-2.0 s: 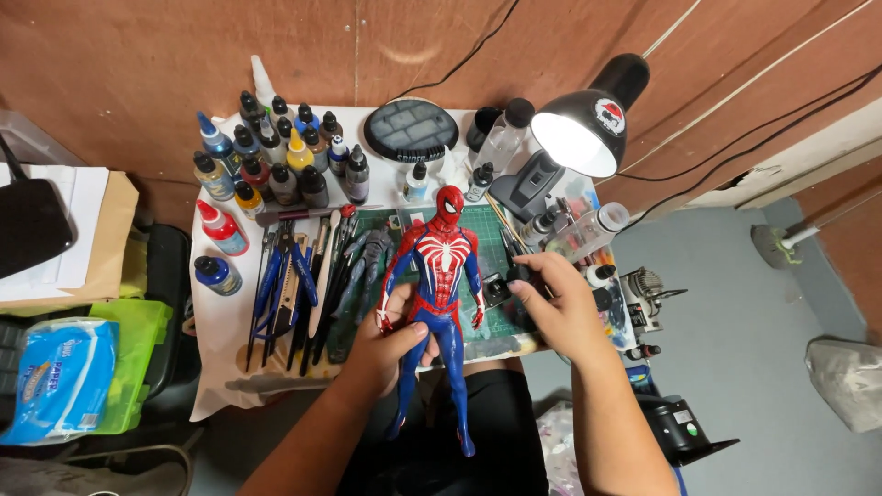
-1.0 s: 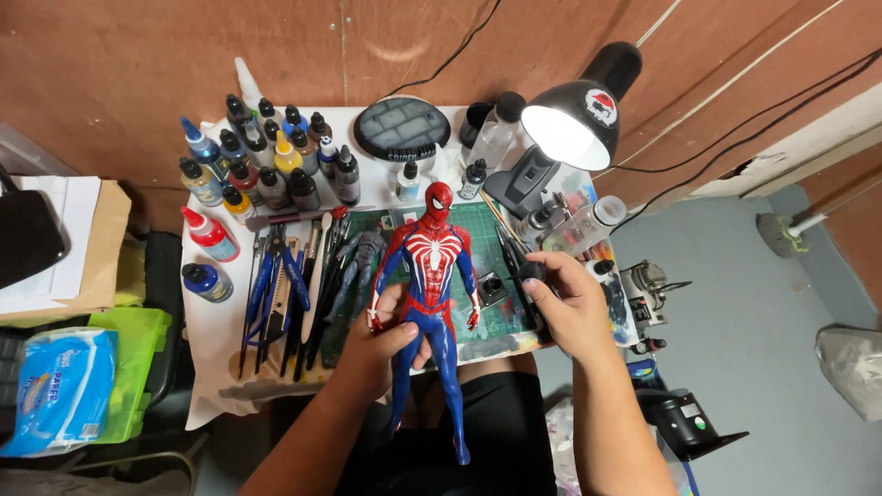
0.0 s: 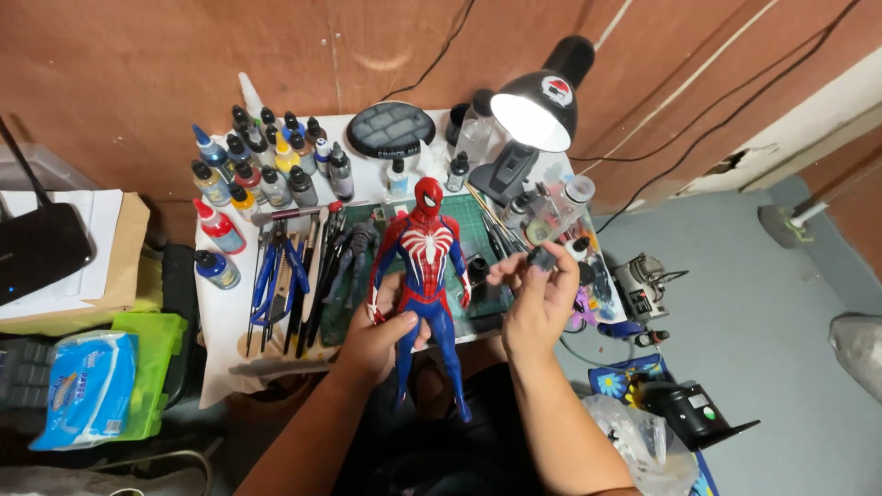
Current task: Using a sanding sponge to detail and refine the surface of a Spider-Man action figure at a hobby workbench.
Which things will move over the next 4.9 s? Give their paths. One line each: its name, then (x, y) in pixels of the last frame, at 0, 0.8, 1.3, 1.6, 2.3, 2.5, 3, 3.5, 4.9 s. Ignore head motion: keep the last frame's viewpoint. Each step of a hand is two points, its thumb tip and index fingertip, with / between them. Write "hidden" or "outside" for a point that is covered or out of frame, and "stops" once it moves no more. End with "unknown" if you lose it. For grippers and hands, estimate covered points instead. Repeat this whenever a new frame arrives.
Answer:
red and blue Spider-Man figure: (425, 282) (483, 364) (488, 381) (515, 376) (524, 314) (526, 305) (491, 326) (461, 303) (471, 345)
black bottle cap with applicator brush: (543, 259) (561, 272) (585, 284) (617, 280) (631, 233) (631, 223) (586, 228) (576, 219) (526, 318)
left hand: (415, 318)/(418, 276) (469, 391)/(473, 350) (459, 425)/(459, 348) outside/(429, 482) (474, 359)/(480, 367) (467, 393)/(464, 400) (462, 369)/(467, 320) (447, 342)/(450, 301) (468, 369)/(459, 369)
right hand: (542, 266)/(549, 245) (566, 279)/(553, 261) (593, 295)/(576, 275) (627, 290)/(608, 269) (645, 242)/(633, 218) (643, 231)/(622, 218) (599, 236)/(579, 225) (583, 228)/(572, 210) (517, 325)/(529, 302)

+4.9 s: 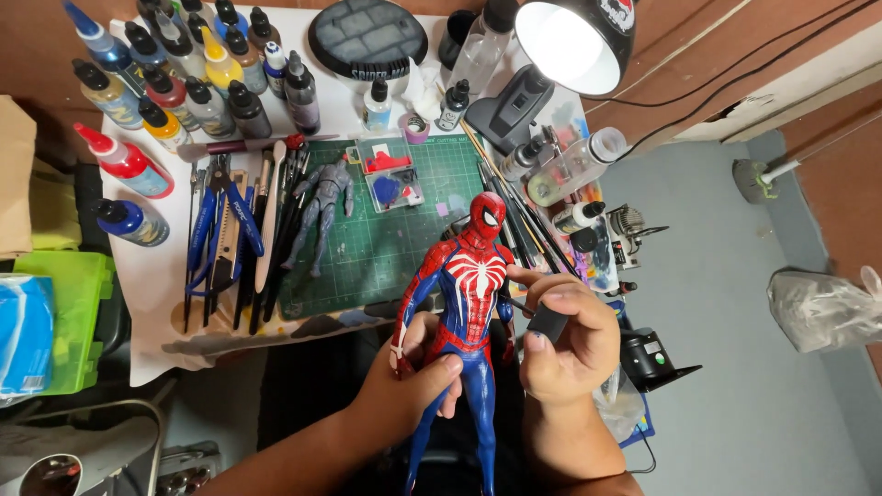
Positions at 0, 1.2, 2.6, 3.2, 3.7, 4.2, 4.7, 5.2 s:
right hand: (535, 331)/(551, 303) (518, 332)/(538, 309) (514, 333)/(534, 308) (520, 336)/(539, 311) (516, 336)/(539, 311) (515, 335)/(537, 313) (520, 336)/(542, 312) (524, 340)/(543, 312)

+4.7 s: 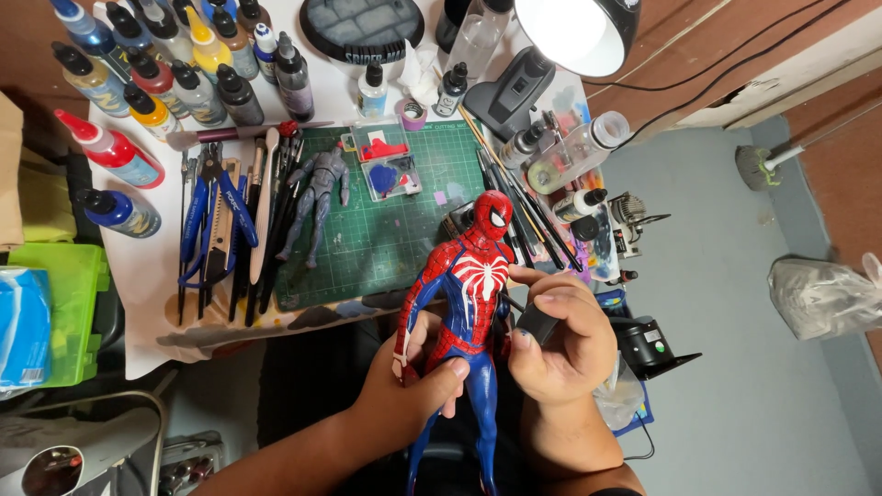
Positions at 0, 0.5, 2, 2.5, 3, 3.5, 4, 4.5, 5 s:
red and blue Spider-Man figure: (464, 332) (465, 333) (471, 332) (473, 332) (473, 332) (473, 334) (472, 332) (393, 287) (411, 284)
black bottle cap with applicator brush: (536, 324) (538, 326) (540, 339) (523, 335) (523, 334) (523, 336) (541, 338) (511, 214) (478, 217)
left hand: (463, 366)/(454, 361) (462, 367)/(456, 361) (470, 368)/(465, 355) (469, 366)/(464, 354) (472, 367)/(465, 355) (471, 367)/(467, 355) (468, 364)/(464, 354) (390, 319)/(394, 304) (403, 315)/(411, 313)
right hand: (520, 329)/(542, 304) (524, 333)/(543, 304) (524, 349)/(543, 318) (503, 342)/(532, 317) (502, 341)/(530, 316) (504, 342)/(533, 320) (522, 344)/(546, 316) (509, 223)/(511, 196) (476, 229)/(471, 204)

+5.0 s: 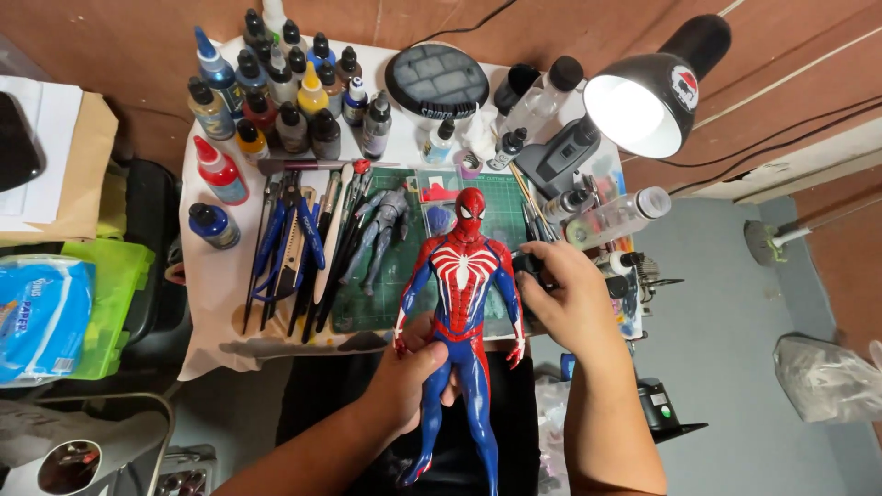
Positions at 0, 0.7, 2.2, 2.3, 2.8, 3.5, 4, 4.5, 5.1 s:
red and blue Spider-Man figure: (459, 320) (471, 324) (488, 314) (483, 311) (489, 324) stops
black bottle cap with applicator brush: (526, 265) (542, 262) (558, 356) (542, 354) (517, 350) (511, 348) (510, 349) (510, 349) (533, 365)
left hand: (449, 348)/(455, 347) (467, 359)/(465, 341) (503, 351)/(501, 325) (499, 352)/(495, 323) (502, 357)/(501, 341) (501, 359)/(504, 335) (501, 360)/(502, 338) (501, 358)/(503, 342) (502, 364)/(500, 327)
right hand: (524, 276)/(521, 252) (541, 273)/(539, 250) (545, 362)/(571, 341) (529, 359)/(557, 338) (502, 355)/(530, 333) (497, 355)/(523, 334) (495, 355)/(522, 335) (496, 354)/(523, 333) (520, 367)/(546, 348)

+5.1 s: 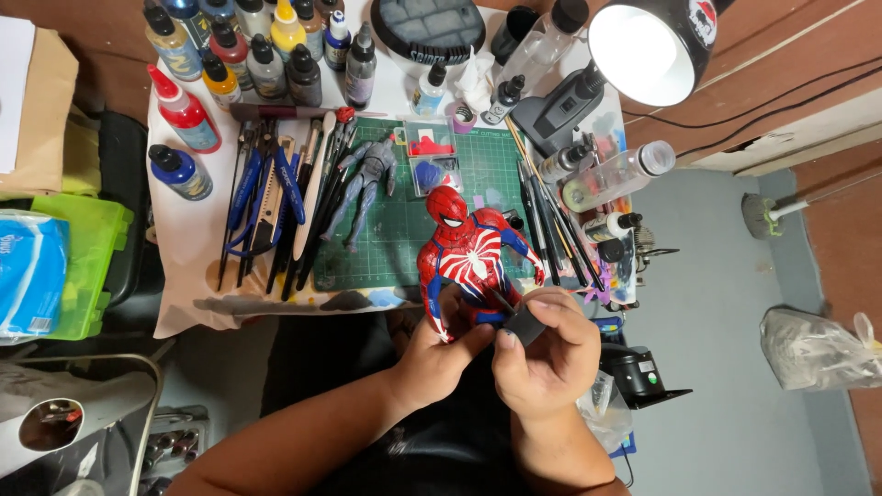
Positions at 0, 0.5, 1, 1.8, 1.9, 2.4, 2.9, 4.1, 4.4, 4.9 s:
black bottle cap with applicator brush: (522, 327) (522, 329) (522, 332) (516, 344) (515, 344) (511, 341) (511, 340) (518, 345) (532, 343) (536, 333)
right hand: (509, 328)/(537, 310) (505, 331)/(536, 314) (504, 334)/(536, 315) (494, 348)/(530, 326) (494, 345)/(528, 325) (491, 343)/(525, 323) (489, 342)/(525, 323) (497, 347)/(534, 330) (515, 342)/(552, 328) (517, 332)/(550, 318)

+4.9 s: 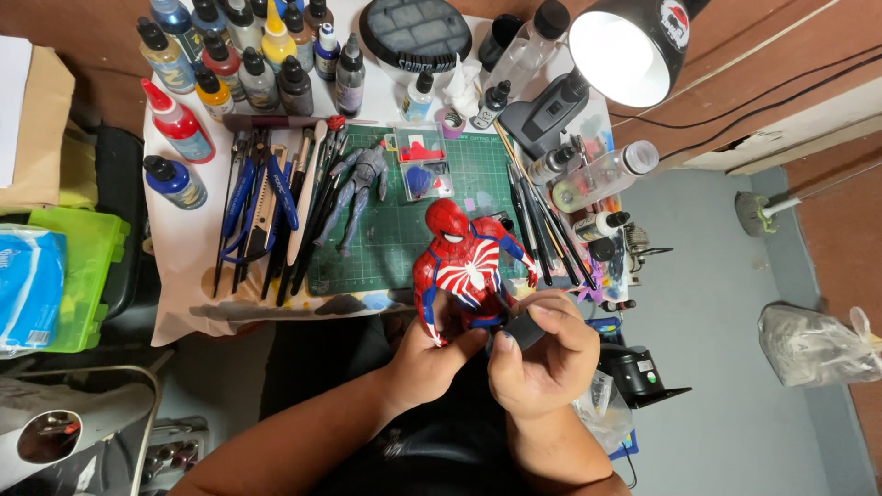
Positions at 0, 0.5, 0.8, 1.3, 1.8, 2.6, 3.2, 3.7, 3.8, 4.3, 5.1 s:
black bottle cap with applicator brush: (524, 331) (508, 319) (505, 318) (505, 318) (504, 319) (505, 322) (508, 326) (523, 328) (523, 326) (520, 318) (520, 317)
right hand: (506, 330)/(537, 315) (488, 322)/(524, 303) (484, 321)/(519, 303) (484, 321)/(519, 303) (485, 323)/(519, 304) (484, 323)/(518, 305) (486, 326)/(521, 309) (503, 327)/(536, 312) (501, 325)/(537, 311) (499, 319)/(535, 307) (500, 317)/(533, 306)

